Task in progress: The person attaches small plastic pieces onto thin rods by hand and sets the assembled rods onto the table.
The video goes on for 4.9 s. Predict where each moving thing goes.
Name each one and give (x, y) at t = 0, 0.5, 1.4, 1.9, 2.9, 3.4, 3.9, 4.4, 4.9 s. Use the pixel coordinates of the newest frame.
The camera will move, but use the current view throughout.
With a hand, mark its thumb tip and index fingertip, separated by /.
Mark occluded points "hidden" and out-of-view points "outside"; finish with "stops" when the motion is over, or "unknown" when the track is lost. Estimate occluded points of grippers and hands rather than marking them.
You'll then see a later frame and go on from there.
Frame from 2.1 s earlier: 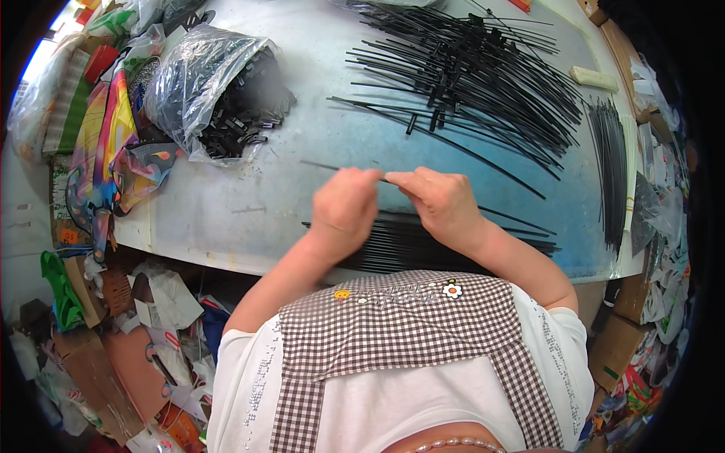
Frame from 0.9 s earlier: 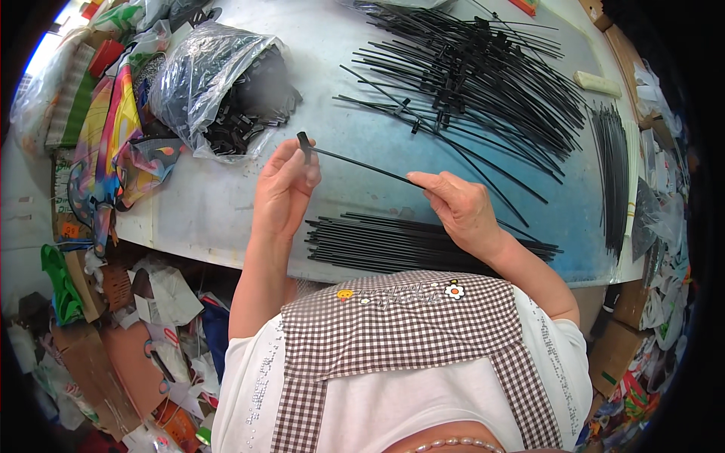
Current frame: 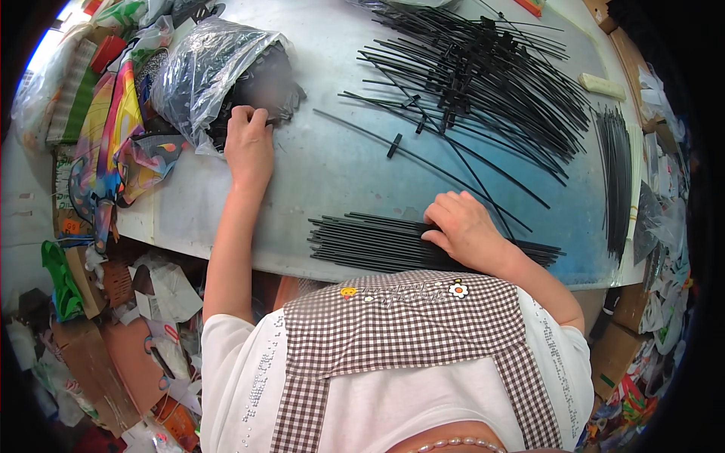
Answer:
thin black rod: hidden (451, 193) (446, 197) (424, 179) (463, 129) stops
small black plastic connector: hidden (304, 138) (332, 157) (392, 171) (435, 123) stops
thin black rod: hidden hidden hidden hidden hidden (471, 226) (471, 226) (459, 197) (449, 190)
left hand: (262, 125)/(261, 115) (299, 146)/(304, 140) (324, 167)/(329, 160) (379, 169)/(386, 165) (276, 144)/(269, 138) (300, 109)/(298, 88) (281, 166)/(275, 150) (304, 150)/(300, 141) (315, 149)/(319, 141)
right hand: (433, 229)/(434, 218) (431, 193)/(428, 186) (429, 203)/(419, 194) (404, 172)/(407, 159) (407, 192)/(388, 164) (275, 356)/(274, 338) (461, 220)/(461, 207) (447, 196)/(447, 189) (428, 186)/(415, 171)

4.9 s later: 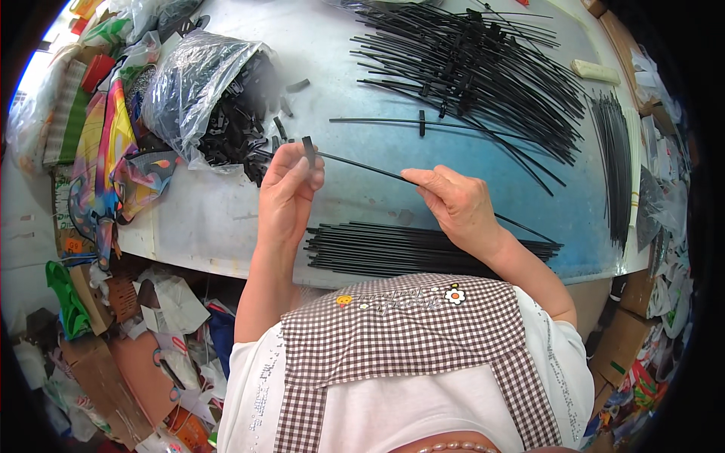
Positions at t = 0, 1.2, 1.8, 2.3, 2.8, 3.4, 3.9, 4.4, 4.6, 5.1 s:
thin black rod: hidden hidden (450, 197) (431, 223) (465, 145) (465, 145) (465, 145) (465, 145) hidden hidden
small black plastic connector: hidden (298, 148) (320, 158) (403, 222) (426, 117) (426, 117) (426, 117) (426, 117) hidden hidden
thin black rod: hidden hidden hidden hidden (460, 218) (442, 190) (449, 187) (442, 204) (440, 170) hidden
small black plastic connector: hidden hidden hidden hidden (281, 148) (309, 154) (317, 158) (394, 186) (402, 156) hidden
left hand: (305, 158)/(309, 150) (291, 156)/(285, 149) (316, 165)/(318, 159) (393, 223)/(391, 220) (287, 156)/(277, 152) (303, 162)/(306, 157) (314, 169)/(311, 160) (383, 199)/(381, 186) (388, 196)/(386, 181) (314, 183)/(310, 173)
right hand: (422, 188)/(407, 173) (433, 239)/(436, 229) (437, 194)/(422, 180) (419, 224)/(409, 211) (444, 212)/(443, 200) (423, 188)/(410, 174) (436, 187)/(422, 173) (413, 198)/(405, 186) (413, 172)/(417, 152) (437, 245)/(442, 235)

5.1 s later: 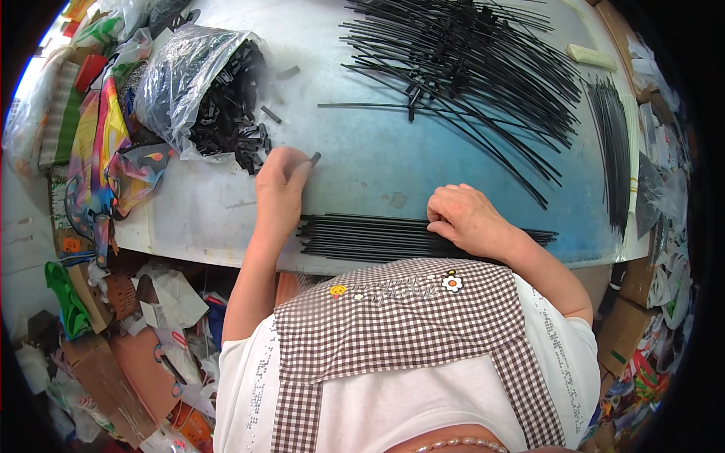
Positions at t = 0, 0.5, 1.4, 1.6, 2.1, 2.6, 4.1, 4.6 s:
thin black rod: hidden (434, 190) (431, 157) hidden hidden hidden hidden hidden
small black plastic connector: (313, 161) (298, 150) (396, 146) hidden hidden hidden hidden hidden
small black plastic connector: hidden hidden hidden hidden (271, 115) (293, 132) hidden hidden
left hand: (306, 169)/(302, 159) (296, 160)/(297, 149) (381, 171)/(386, 152) (275, 132)/(275, 109) (266, 125)/(265, 120) (295, 145)/(291, 134) (293, 126)/(287, 121) (302, 134)/(300, 119)
right hand: (433, 229)/(437, 219) (434, 191)/(419, 176) (411, 150)/(412, 136) (434, 151)/(442, 142) (426, 192)/(425, 184) (421, 182)/(408, 168) (420, 157)/(402, 141) (411, 160)/(394, 146)

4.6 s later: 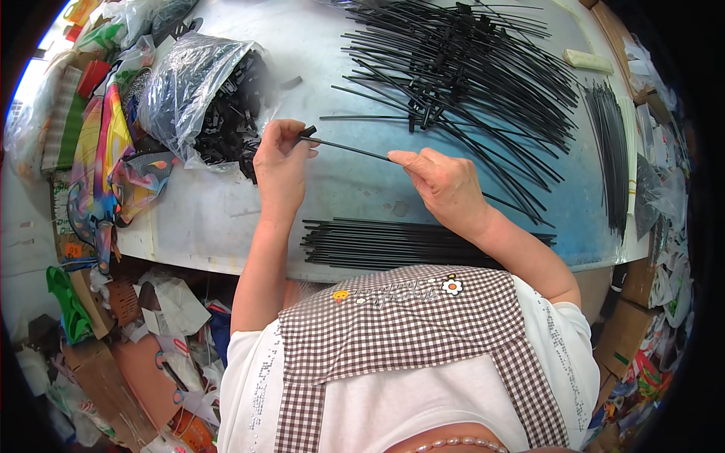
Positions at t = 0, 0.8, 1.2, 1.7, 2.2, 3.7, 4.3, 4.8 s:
small black plastic connector: hidden hidden hidden (294, 85) (304, 137) hidden hidden hidden
thin black rod: hidden hidden hidden hidden hidden (447, 203) (438, 186) (441, 185)
small black plastic connector: hidden hidden hidden hidden hidden (273, 109) (313, 142) (322, 142)
left hand: (305, 144)/(303, 129) (303, 135)/(307, 134) (301, 99)/(296, 96) (283, 91)/(279, 91) (308, 151)/(302, 137) (274, 121)/(267, 117) (317, 157)/(310, 143) (321, 158)/(317, 141)
right hand: (412, 169)/(395, 155) (418, 174)/(410, 145) (441, 146)/(437, 120) (427, 228)/(427, 221) (432, 177)/(408, 161) (424, 208)/(424, 199) (417, 180)/(396, 164) (424, 179)/(403, 164)

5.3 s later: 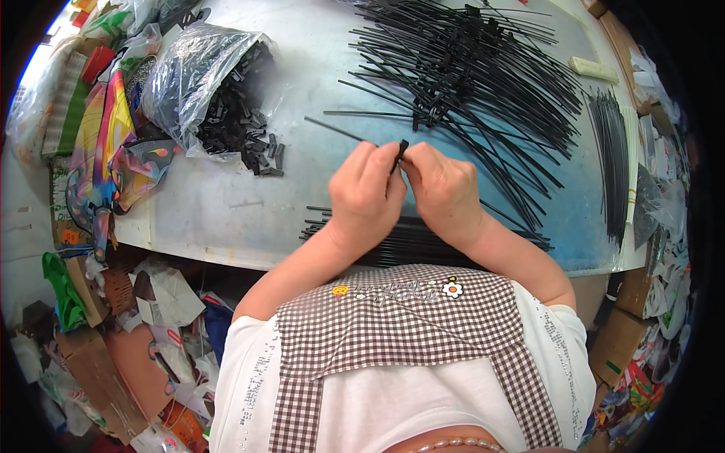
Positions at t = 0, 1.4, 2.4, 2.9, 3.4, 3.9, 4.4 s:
thin black rod: hidden hidden (442, 213) (451, 189) (435, 183) hidden hidden
small black plastic connector: hidden (285, 159) (307, 179) (301, 158) (404, 173) hidden hidden
left hand: (381, 162)/(385, 144) (280, 166)/(288, 155) (298, 186)/(294, 181) (300, 170)/(296, 165) (395, 195)/(395, 191) (278, 152)/(271, 148) (282, 152)/(274, 147)
right hand: (409, 165)/(400, 154) (434, 228)/(439, 224) (450, 211)/(436, 199) (470, 196)/(456, 185) (412, 186)/(412, 167) (465, 110)/(439, 81) (430, 234)/(431, 225)

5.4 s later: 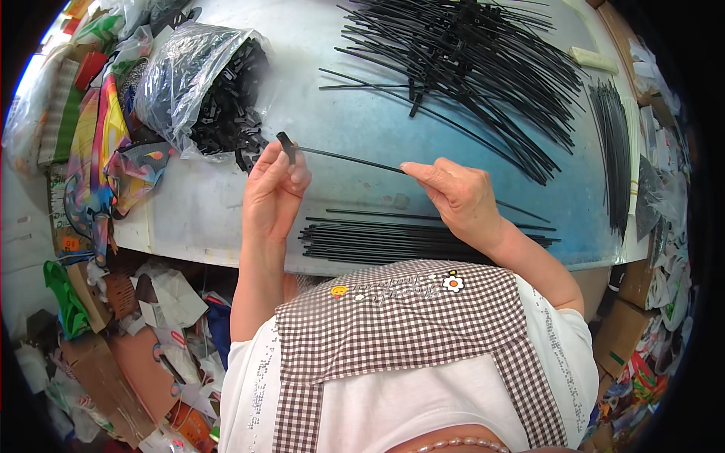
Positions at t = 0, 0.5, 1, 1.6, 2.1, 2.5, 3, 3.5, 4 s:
thin black rod: (428, 178) (435, 200) (433, 116) (435, 140) (435, 140) (435, 140) (435, 140) hidden hidden
small black plastic connector: (287, 147) (308, 160) (402, 110) (400, 128) (400, 128) (400, 128) (400, 128) hidden hidden
thin black rod: hidden hidden hidden (427, 190) (426, 193) (427, 199) (407, 182) (436, 139) (436, 139)
small black plastic connector: hidden hidden hidden (285, 152) (291, 151) (295, 152) (373, 169) (399, 128) (399, 128)
small black plastic connector: hidden hidden hidden hidden hidden hidden (249, 171) (247, 174) (271, 165)
left hand: (282, 153)/(284, 145) (311, 175)/(304, 170) (269, 165)/(263, 154) (279, 162)/(274, 154) (293, 167)/(276, 148) (294, 166)/(291, 156) (373, 190)/(381, 178) (251, 172)/(241, 171) (278, 174)/(272, 164)
right hand: (425, 179)/(411, 166) (427, 210)/(420, 201) (433, 148)/(437, 130) (422, 192)/(408, 180) (419, 193)/(400, 179) (423, 198)/(403, 184) (390, 174)/(383, 153) (425, 227)/(425, 217) (421, 201)/(400, 187)

